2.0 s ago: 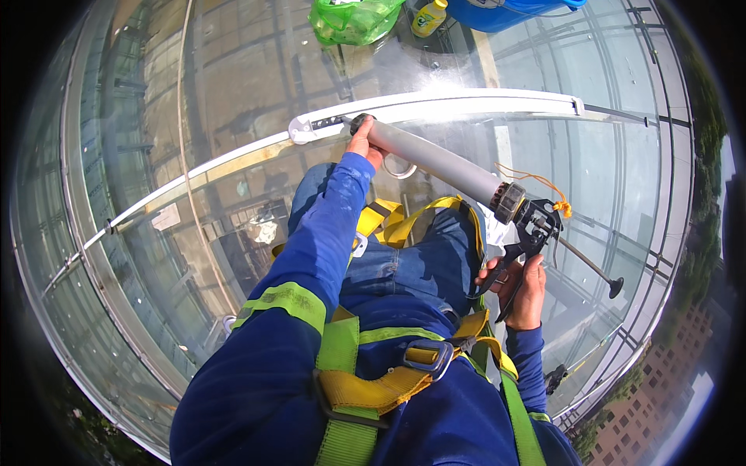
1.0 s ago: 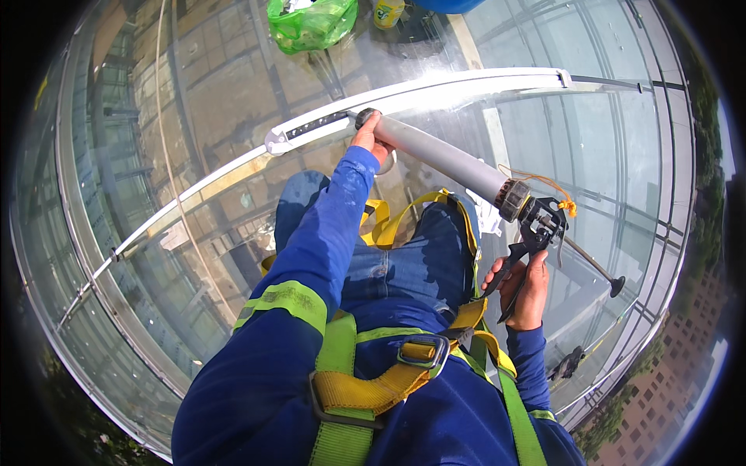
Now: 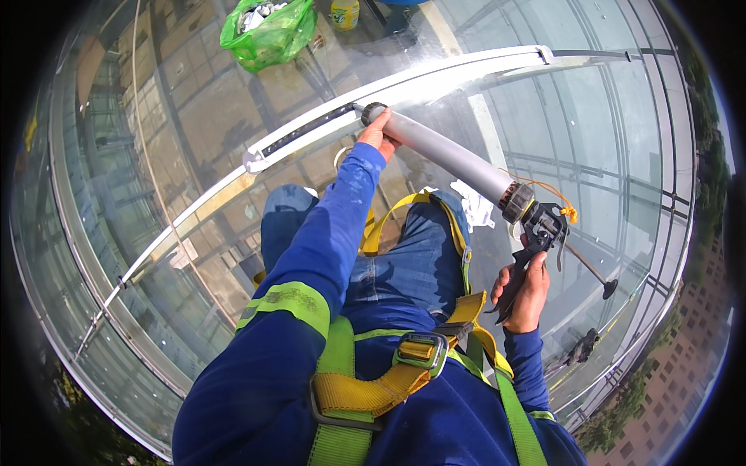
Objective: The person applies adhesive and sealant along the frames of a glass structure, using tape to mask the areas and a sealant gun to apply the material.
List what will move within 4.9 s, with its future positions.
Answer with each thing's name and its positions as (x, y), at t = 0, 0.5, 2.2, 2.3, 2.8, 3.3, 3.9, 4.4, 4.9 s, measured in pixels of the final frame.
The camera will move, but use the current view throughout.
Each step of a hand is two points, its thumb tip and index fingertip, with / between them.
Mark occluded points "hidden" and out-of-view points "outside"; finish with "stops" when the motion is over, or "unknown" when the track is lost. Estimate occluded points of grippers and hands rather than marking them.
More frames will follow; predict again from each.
silver sealant gun: (481, 176) (492, 175) (534, 160) (538, 161) (549, 158) (554, 152) (567, 148) (578, 142) (581, 139)
left hand: (388, 108)/(390, 110) (410, 106)/(410, 108) (458, 93)/(456, 96) (463, 93)/(461, 96) (477, 92)/(474, 94) (483, 86)/(481, 90) (498, 83)/(494, 86) (512, 81)/(508, 86) (519, 79)/(516, 83)
right hand: (549, 254)/(522, 240) (555, 253)/(528, 240) (589, 236)/(554, 236) (586, 241)/(553, 246) (596, 236)/(564, 238) (609, 222)/(574, 217) (615, 222)/(587, 223) (625, 210)/(597, 213) (631, 200)/(602, 197)

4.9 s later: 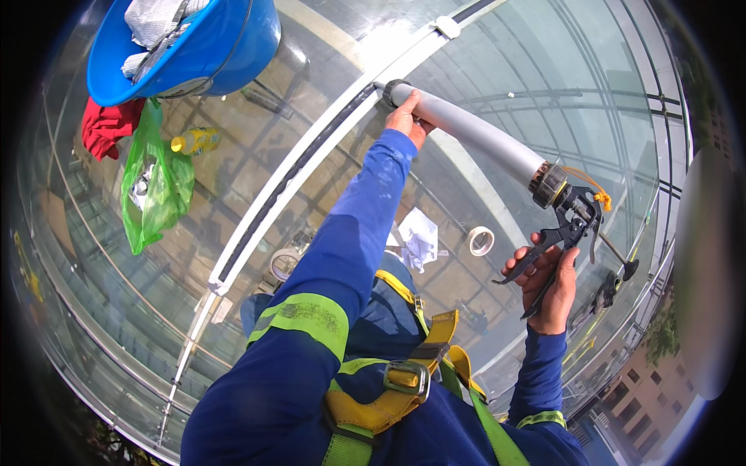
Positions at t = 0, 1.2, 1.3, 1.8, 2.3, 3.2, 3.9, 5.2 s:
silver sealant gun: (509, 155) (524, 140) (526, 140) (529, 130) (533, 118) (538, 95) (529, 76) (535, 117)
left hand: (415, 91)/(417, 91) (467, 86)/(469, 91) (466, 86)/(469, 91) (462, 78)/(471, 83) unknown
right hand: (582, 244)/(540, 244) (578, 231)/(542, 223) (575, 231)/(551, 214) (564, 232)/(601, 213) (565, 226)/(607, 206) (572, 195)/(610, 174) (570, 176)/(607, 147) (595, 197)/(570, 191)

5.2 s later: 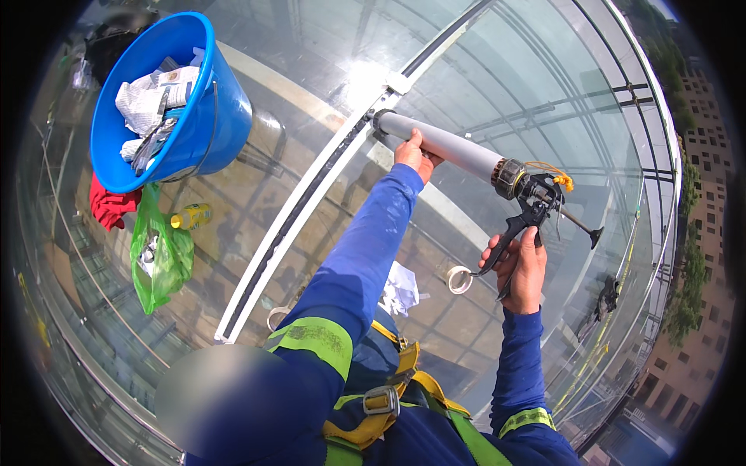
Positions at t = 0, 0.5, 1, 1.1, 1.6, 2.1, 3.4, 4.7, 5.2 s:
silver sealant gun: (476, 160) (481, 152) (483, 150) (481, 150) (476, 164) (474, 161) (478, 166) (471, 193) (460, 216)
left hand: (413, 126)/(425, 130) (422, 118)/(434, 120) (426, 114)/(437, 117) (426, 115)/(437, 117) (427, 120)/(436, 123) (420, 121)/(436, 122) (425, 124)/(436, 127) (418, 153)/(422, 156) (407, 174)/(409, 175)
right hand: (536, 223)/(514, 222) (532, 220)/(519, 212) (530, 216)/(515, 210) (525, 218)/(515, 209) (509, 236)/(493, 235) (496, 241)/(490, 242) (521, 238)/(507, 225) (524, 265)/(503, 251) (514, 289)/(495, 274)

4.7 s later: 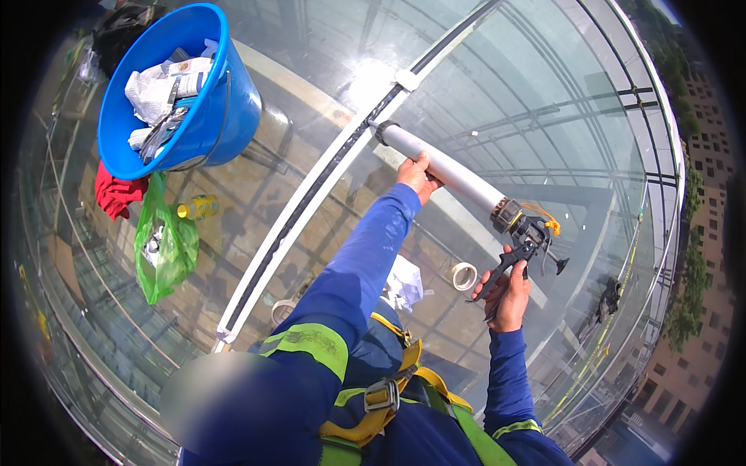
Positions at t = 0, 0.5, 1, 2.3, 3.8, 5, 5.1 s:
silver sealant gun: (476, 190) (464, 212) (445, 240) (402, 282) (368, 314) (343, 339) (340, 340)
left hand: (423, 150)/(427, 153) (412, 171)/(414, 172) (393, 199)/(394, 197) (345, 253)/(350, 246) (313, 290)/(320, 280) (292, 318)/(297, 308) (290, 321)/(295, 311)
right hand: (527, 260)/(506, 247) (517, 284)/(498, 270) (495, 311)/(477, 295) (459, 344)/(445, 328) (433, 370)/(420, 353) (413, 390)/(400, 371) (412, 389)/(399, 372)

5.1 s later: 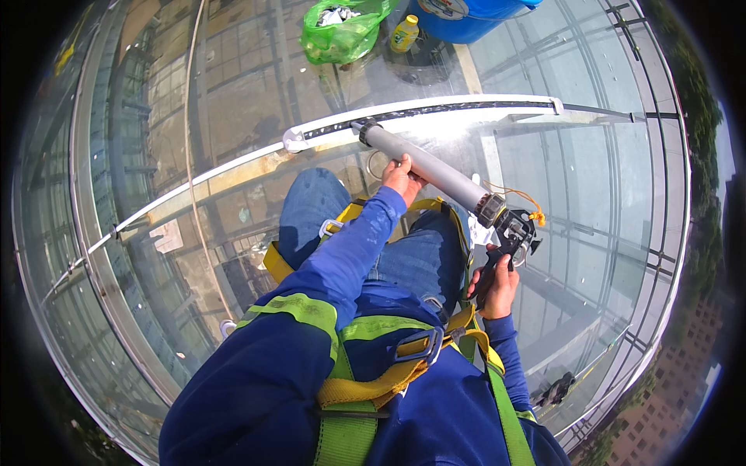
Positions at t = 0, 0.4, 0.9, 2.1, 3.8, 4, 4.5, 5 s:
silver sealant gun: (458, 186) (454, 187) (450, 187) (468, 177) (495, 346) (494, 347) (498, 348) (502, 349)
left hand: (406, 153)/(412, 152) (399, 155)/(404, 152) (391, 155)/(397, 150) (387, 152)/(406, 151) (511, 318)/(506, 292) (513, 344)/(519, 313) outside/(560, 451) (498, 448)/(539, 418)
right hand: (511, 253)/(488, 247) (513, 258)/(488, 243) (511, 260)/(486, 256) (551, 265)/(522, 256) (474, 361)/(486, 361) (472, 363)/(487, 366) (524, 321)/(544, 316) (509, 337)/(531, 330)

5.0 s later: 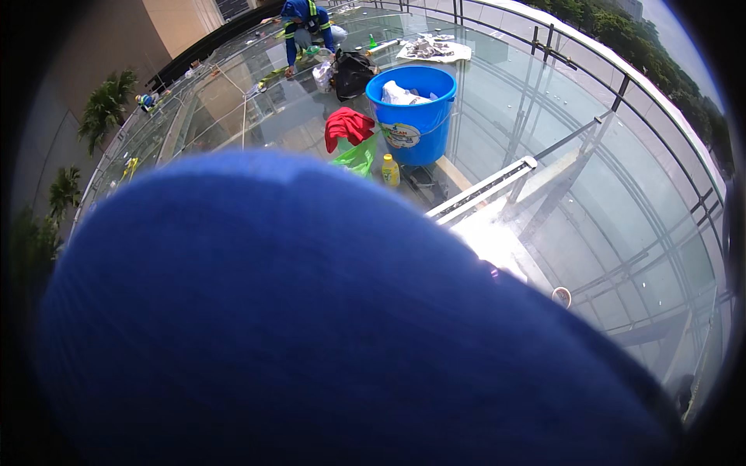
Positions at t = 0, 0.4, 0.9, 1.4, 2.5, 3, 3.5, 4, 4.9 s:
small flat spatula: (498, 269) (498, 269) (498, 269) (498, 269) (500, 272) (536, 274) (483, 276) (475, 283) (485, 283)
crumpled newspaper sheet: (401, 94) (401, 94) (401, 94) (401, 94) (401, 94) (401, 94) (401, 94) (406, 100) (415, 102)
left hand: (410, 296)/(417, 264) (481, 396)/(494, 364) (392, 329)/(377, 294) (346, 372)/(351, 358) (350, 333)/(351, 322) (351, 308)/(347, 300) (406, 102)/(406, 95) (401, 102)/(389, 92) (396, 96)/(398, 92)
right hand: (492, 313)/(498, 294) (474, 319)/(477, 299) (492, 345)/(502, 324) (484, 349)/(490, 310) (499, 275)/(509, 268) (534, 275)/(537, 275) (481, 275)/(484, 272) (476, 279)/(478, 277) (485, 280)/(488, 277)

